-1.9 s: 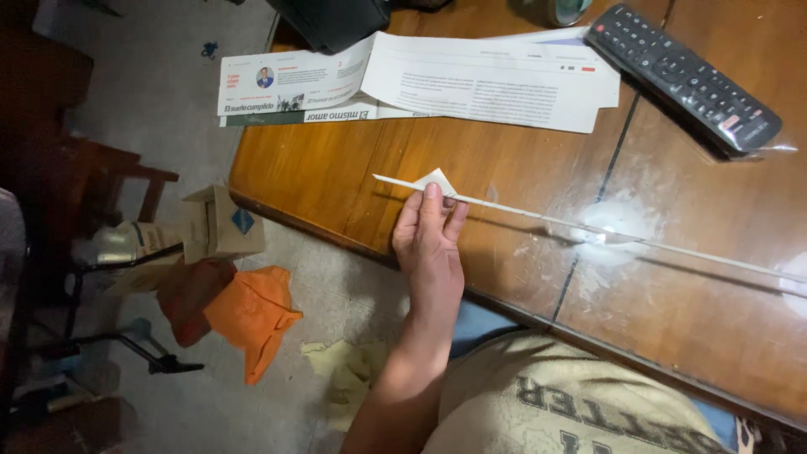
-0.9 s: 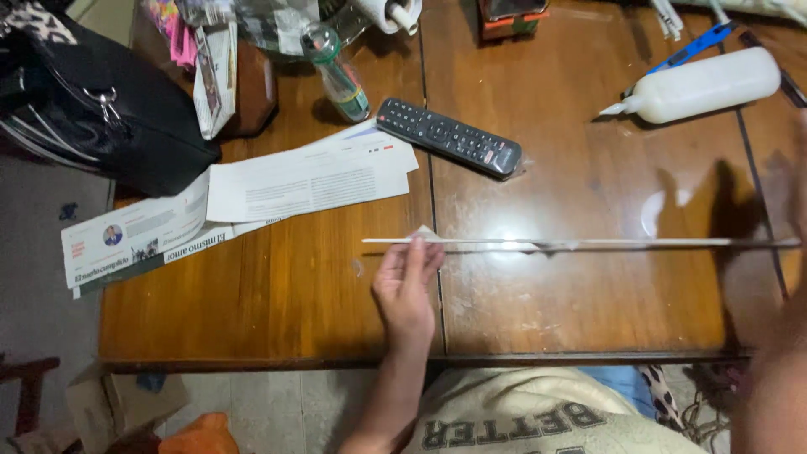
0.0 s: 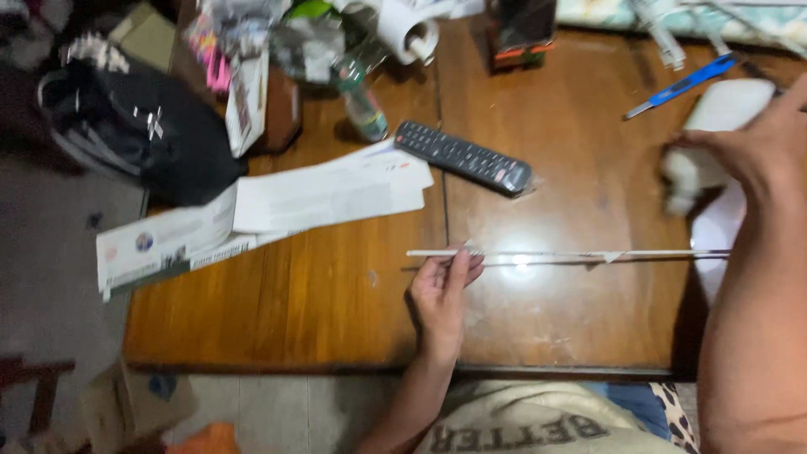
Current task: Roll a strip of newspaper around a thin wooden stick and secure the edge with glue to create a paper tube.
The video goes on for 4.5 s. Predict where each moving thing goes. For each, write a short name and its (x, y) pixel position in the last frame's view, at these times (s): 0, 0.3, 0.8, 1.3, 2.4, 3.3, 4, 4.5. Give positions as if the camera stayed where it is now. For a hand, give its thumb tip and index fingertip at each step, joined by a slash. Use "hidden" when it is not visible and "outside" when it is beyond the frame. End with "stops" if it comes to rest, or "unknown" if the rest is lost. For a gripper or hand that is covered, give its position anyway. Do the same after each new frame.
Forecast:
thin rolled newspaper tube: (612, 255) (590, 253) (503, 253) (547, 252) (574, 255) (575, 253) (567, 252) (556, 261)
white plastic glue bottle: (719, 132) (687, 186) (624, 295) (607, 297) (644, 176) (633, 142) stops
left hand: (461, 256)/(466, 253) (464, 253)/(465, 245) (462, 258)/(465, 249) (462, 258)/(463, 244) (463, 259)/(467, 249) (452, 255)/(456, 247) (447, 255)/(455, 248) (439, 253)/(448, 250)

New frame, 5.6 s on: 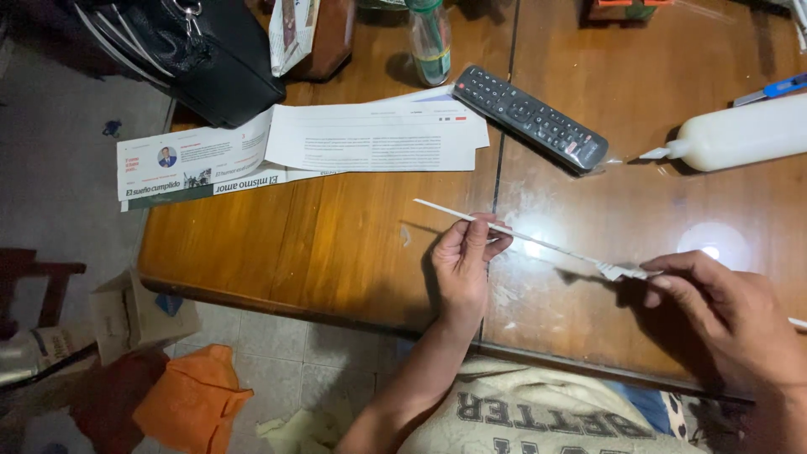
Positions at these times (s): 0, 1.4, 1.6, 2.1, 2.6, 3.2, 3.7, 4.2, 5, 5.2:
thin rolled newspaper tube: (612, 269) (572, 260) (567, 263) (554, 250) (548, 245) stops
white plastic glue bottle: (745, 134) (745, 134) (745, 134) (753, 124) (756, 161) (697, 205) (700, 213) (693, 206) (690, 204) (689, 214)
left hand: (478, 225)/(494, 222) (556, 269)/(553, 238) (540, 251)/(545, 246) (528, 241)/(535, 231) (517, 237)/(524, 217) (513, 233)/(519, 224) (513, 234)/(518, 227) (523, 237)/(525, 235) stops
right hand: (663, 279)/(649, 272) (599, 272)/(582, 278) (591, 276)/(578, 270) (739, 89)/(782, 114) (780, 126)/(769, 136) (687, 198)/(726, 195) (694, 210)/(758, 186) (700, 200)/(744, 190) (692, 201)/(786, 196) (688, 208)/(763, 195)

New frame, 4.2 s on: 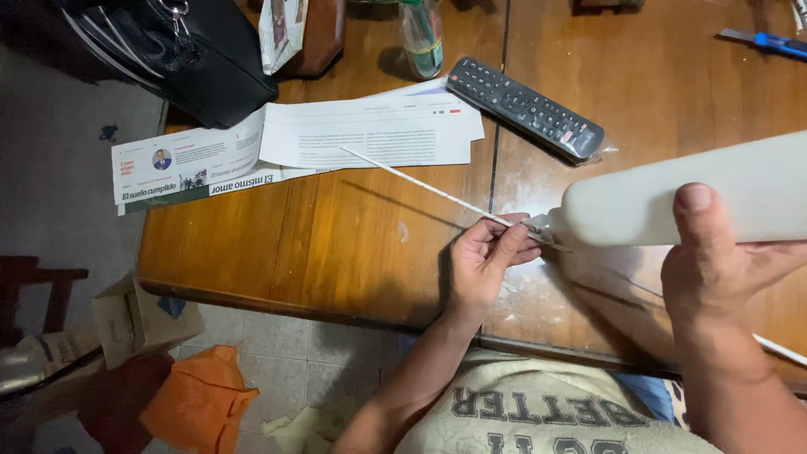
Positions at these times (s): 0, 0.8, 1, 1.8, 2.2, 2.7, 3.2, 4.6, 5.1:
thin rolled newspaper tube: (545, 241) (545, 241) (544, 240) (534, 239) (525, 234) (511, 230) (509, 232) (506, 234) (518, 238)
white plastic glue bottle: (691, 195) (687, 194) (686, 204) (718, 129) stops
left hand: (520, 232)/(522, 229) (520, 231)/(521, 231) (518, 231)/(520, 231) (498, 223)/(505, 219) (491, 223)/(495, 220) (502, 229)/(503, 226) (500, 233)/(505, 230) (486, 232)/(495, 227) (474, 223)/(484, 222)
right hand: (697, 189)/(742, 177) (690, 190)/(785, 182) (685, 197)/(762, 182) (708, 254)/(707, 213) (650, 288)/(647, 273) (636, 288)/(634, 268) (641, 292)/(637, 284) (642, 301)/(627, 280) (642, 302)/(629, 277)

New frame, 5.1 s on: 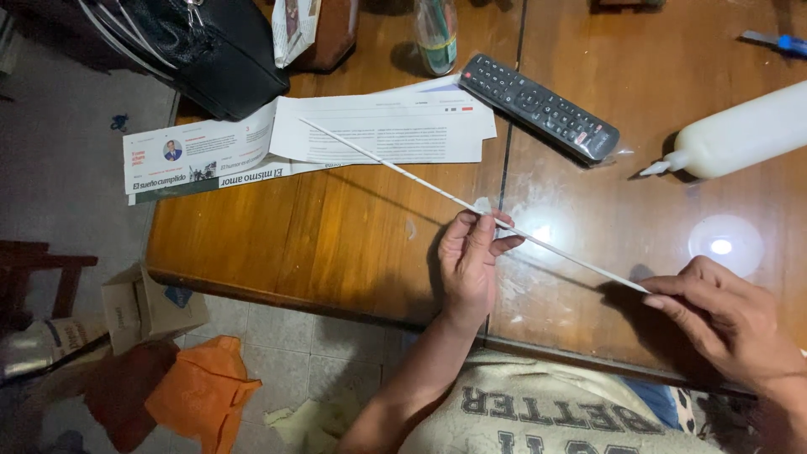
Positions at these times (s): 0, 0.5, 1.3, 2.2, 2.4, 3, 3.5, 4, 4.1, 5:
left hand: (485, 222)/(495, 221) (483, 219)/(498, 217) (483, 216)/(497, 217) (482, 217)/(494, 216) (475, 218)/(487, 214) (470, 217)/(479, 214) (471, 221)/(484, 217) stops
right hand: (655, 308)/(643, 281) (659, 310)/(648, 285) (667, 298)/(651, 285) (674, 298)/(657, 282) (663, 307)/(663, 291) (668, 299)/(672, 284) (687, 296)/(670, 288) (695, 291)/(684, 278) stops

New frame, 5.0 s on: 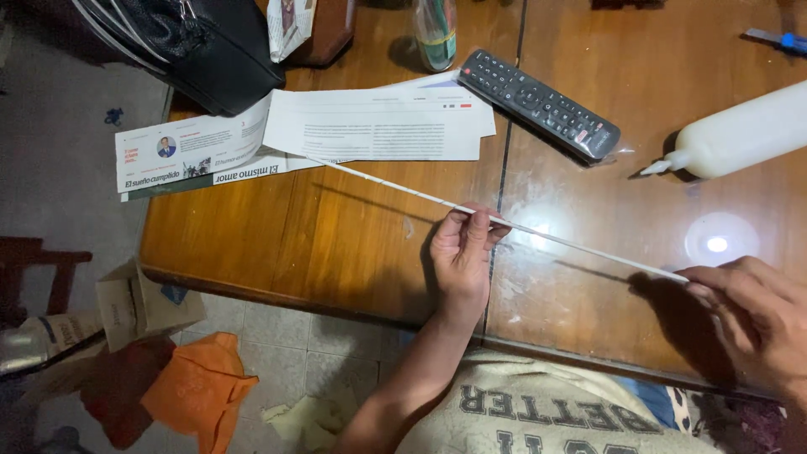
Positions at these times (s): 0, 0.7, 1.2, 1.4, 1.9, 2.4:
thin rolled newspaper tube: (535, 232) (537, 229) (517, 224) (497, 218) (497, 215) (454, 237)
left hand: (481, 217)/(486, 214) (486, 216)/(494, 212) (424, 208)/(429, 204) (380, 208)/(387, 206) (377, 211)/(383, 204) (408, 227)/(416, 217)
right hand: (694, 290)/(683, 273) (688, 287)/(682, 271) (712, 281)/(706, 252) (796, 260)/(791, 248) (805, 246)/(790, 248) (756, 252)/(728, 284)

